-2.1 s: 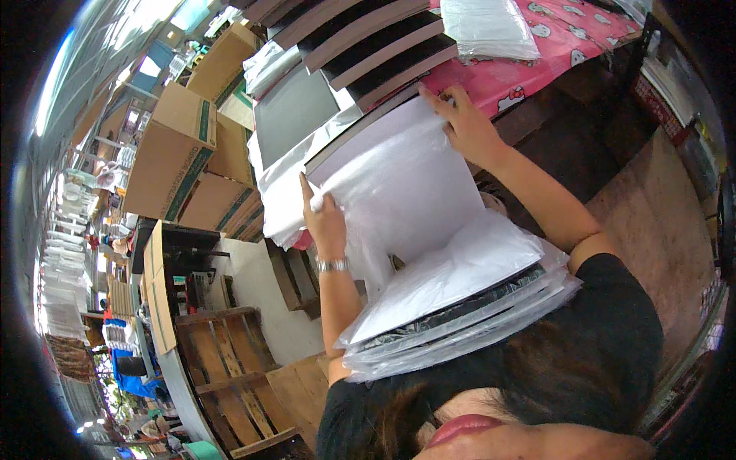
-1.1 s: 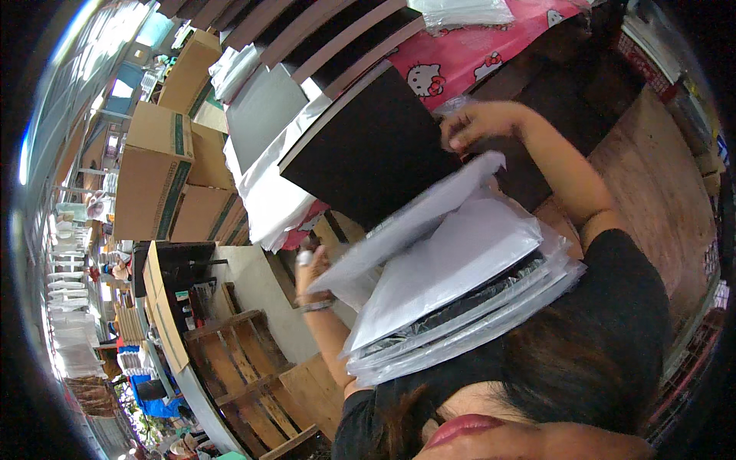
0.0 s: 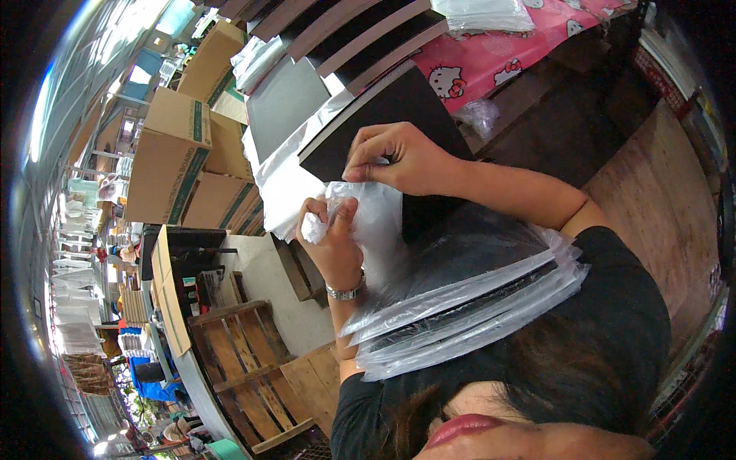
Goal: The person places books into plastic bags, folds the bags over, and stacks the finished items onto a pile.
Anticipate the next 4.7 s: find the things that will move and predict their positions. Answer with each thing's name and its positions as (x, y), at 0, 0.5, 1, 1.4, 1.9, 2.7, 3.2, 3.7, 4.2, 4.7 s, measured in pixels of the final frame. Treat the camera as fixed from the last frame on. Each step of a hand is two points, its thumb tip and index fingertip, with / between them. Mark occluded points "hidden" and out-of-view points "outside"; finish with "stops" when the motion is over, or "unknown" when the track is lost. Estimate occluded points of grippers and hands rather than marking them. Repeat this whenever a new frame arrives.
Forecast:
bunch of clear plastic bags: (368, 224) (398, 223) (379, 239) (379, 222) (368, 230) (375, 228) (362, 291) (367, 275) (344, 221) (373, 207)
black and white board: (391, 121) (391, 121) (391, 121) (391, 121) (391, 121) (406, 159) (428, 223) (438, 234) (442, 251) (442, 251)
left hand: (347, 199)/(333, 217) (333, 244)/(346, 234) (323, 282)/(323, 260) (335, 271)/(341, 252) (291, 252)/(307, 218) (322, 195)/(300, 171) (361, 248)/(373, 251) (350, 248)/(348, 249) (325, 197)/(310, 169) (348, 183)/(333, 173)
right hand: (351, 177)/(360, 174) (454, 177)/(434, 184) (445, 141)/(449, 150) (437, 143)/(435, 147) (437, 130)/(421, 129) (446, 103)/(420, 81) (488, 171)/(475, 164) (476, 173)/(470, 180) (340, 185)/(304, 146) (339, 146)/(345, 145)

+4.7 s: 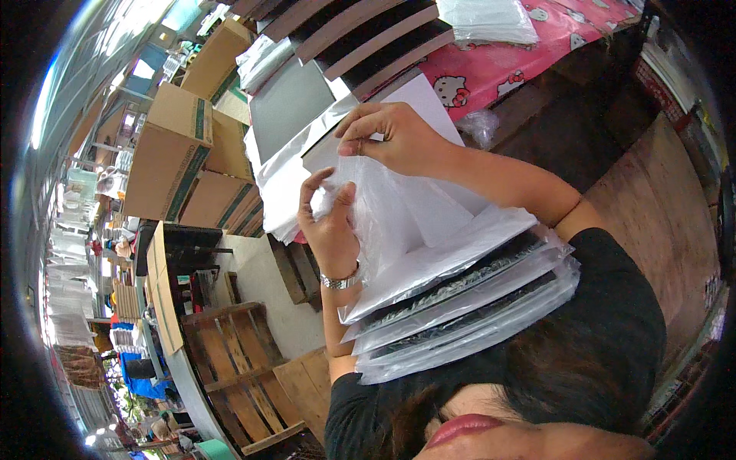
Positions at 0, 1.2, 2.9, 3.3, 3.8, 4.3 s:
bunch of clear plastic bags: (374, 213) (427, 196) hidden (329, 215) (365, 200) (365, 212)
black and white board: (408, 144) (408, 144) (430, 253) (438, 257) hidden hidden
left hand: (349, 188)/(335, 178) (380, 272)/(375, 244) (394, 262)/(395, 261) (324, 219)/(311, 174) (340, 171)/(331, 169) (343, 204)/(333, 205)
right hand: (343, 152)/(349, 151) (456, 114)/(441, 105) (502, 204)/(491, 199) (362, 237)/(330, 205) (362, 162)/(361, 152) (371, 173)/(370, 169)

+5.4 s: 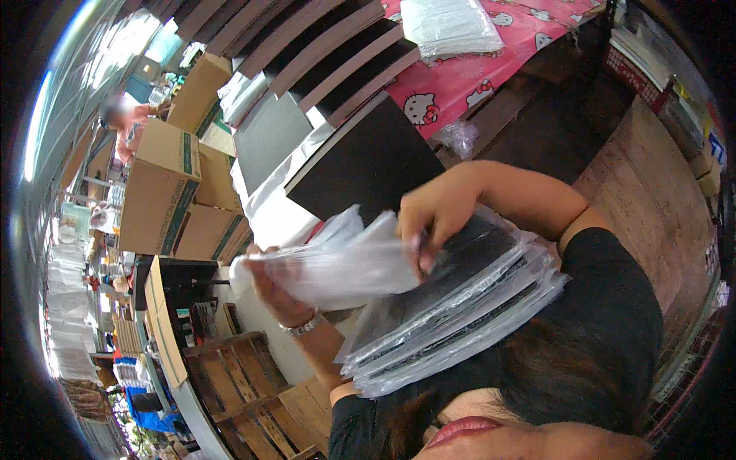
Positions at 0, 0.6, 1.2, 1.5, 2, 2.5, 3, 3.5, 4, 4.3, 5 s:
bunch of clear plastic bags: (333, 264) (364, 244) (356, 239) (365, 253) (368, 280) (331, 288) (298, 294) (345, 239) (363, 244) (377, 231) (394, 210)
black and white board: (368, 167) (368, 167) (368, 167) (400, 199) (405, 218) (423, 243) (435, 275) (418, 268) hidden hidden hidden
left hand: (262, 258)/(281, 252) (283, 291)/(304, 267) (287, 215)/(286, 210) (313, 233)/(286, 211) (309, 261)/(305, 248) (390, 267)/(390, 268) (269, 294)/(255, 278) (318, 225)/(298, 199) (323, 228)/(313, 212) (326, 278)/(333, 270) (348, 286)/(356, 273)
right hand: (407, 242)/(409, 241) (424, 173)/(424, 174) (410, 117)/(384, 96) (430, 143)/(404, 122) (441, 153)/(423, 140) (486, 206)/(479, 202) (450, 238)/(442, 234) (325, 202)/(305, 181) (331, 198)/(330, 202) (400, 154)/(396, 166) (423, 142)/(411, 135)

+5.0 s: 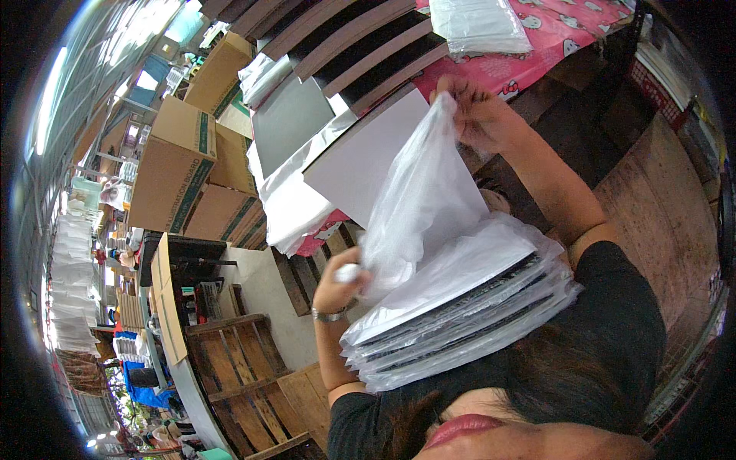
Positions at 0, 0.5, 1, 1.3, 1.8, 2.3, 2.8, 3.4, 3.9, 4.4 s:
bunch of clear plastic bags: (408, 207) (354, 230) (349, 269) (360, 258) (361, 270) (361, 282) (354, 215) (367, 218) (373, 216) (362, 235)
black and white board: (385, 167) (397, 178) (411, 208) (441, 238) (400, 207) (447, 261) (455, 267) hidden hidden hidden
left hand: (355, 282)/(364, 269) (320, 196)/(302, 183) (326, 256)/(326, 254) (364, 257)/(362, 258) (367, 241)/(372, 244) (363, 265)/(359, 257) (326, 208)/(315, 177) (335, 203)/(318, 208) (336, 199)/(331, 205) (337, 217)/(322, 204)
right hand: (443, 139)/(431, 131) (429, 113)/(409, 85) (458, 151)/(442, 141) (491, 171)/(479, 156) (480, 188)/(470, 180) (472, 213)/(454, 215) (364, 194)/(336, 153) (347, 182)/(350, 177) (350, 166)/(349, 163) (349, 194)/(352, 191)

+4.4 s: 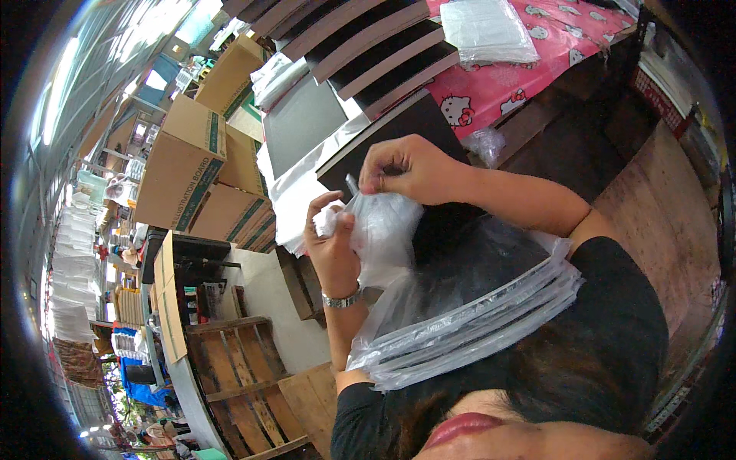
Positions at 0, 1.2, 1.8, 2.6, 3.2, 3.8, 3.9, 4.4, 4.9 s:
bunch of clear plastic bags: (377, 230) (430, 218) (397, 244) (372, 271) (389, 291) (369, 285) (336, 281) (378, 225) (387, 223)
black and white board: (403, 138) (403, 138) (403, 138) (428, 212) (424, 237) (444, 265) (443, 279) (458, 272) hidden
left hand: (353, 212)/(339, 199) (370, 290)/(369, 271) (332, 273)/(332, 248) (324, 249)/(327, 244) (370, 248)/(384, 247) (334, 268)/(333, 266) (307, 265)/(303, 259) (355, 205)/(343, 179) (348, 203)/(337, 209)
right hand: (366, 190)/(369, 188) (461, 134)/(442, 132) (467, 168)/(441, 164) (474, 154)/(458, 136) (495, 203)/(476, 192) (482, 222)/(463, 231) (476, 259)/(460, 264) (372, 196)/(350, 165) (353, 171)/(366, 169)

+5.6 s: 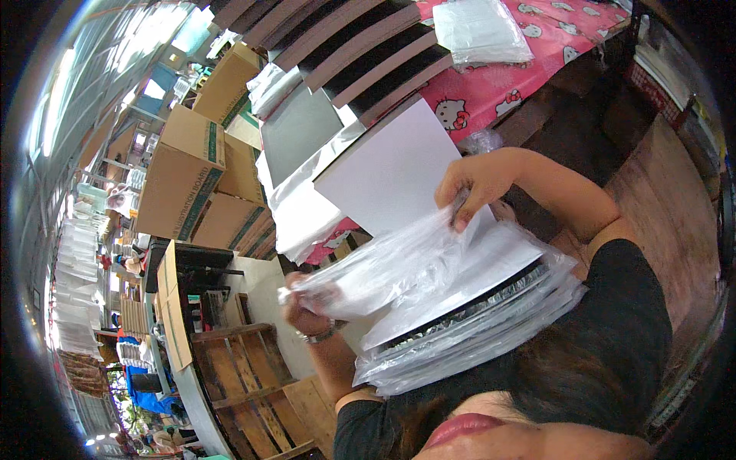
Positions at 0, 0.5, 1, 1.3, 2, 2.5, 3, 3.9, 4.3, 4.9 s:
bunch of clear plastic bags: (374, 270) (427, 222) (373, 211) (377, 244) (360, 263) (349, 276) (357, 225) (384, 194) (370, 210) (381, 244)
black and white board: (391, 170) (391, 170) (391, 170) (417, 189) (432, 221) (449, 240) (442, 293) hidden hidden hidden
left hand: (314, 302)/(319, 277) (371, 287)/(374, 274) (324, 212)/(321, 201) (339, 215)/(318, 196) (406, 261)/(406, 262) (333, 258)/(331, 244) (323, 207)/(313, 187) (337, 172)/(327, 165) (332, 180)/(320, 172) (342, 255)/(353, 246)
right hand: (455, 217)/(450, 208) (453, 153)/(443, 142) (442, 114)/(421, 82) (451, 132)/(432, 109) (506, 213)/(498, 211) (475, 229)/(467, 227) (355, 193)/(358, 180) (354, 148)/(362, 142) (338, 149)/(341, 141) (455, 172)/(445, 185)

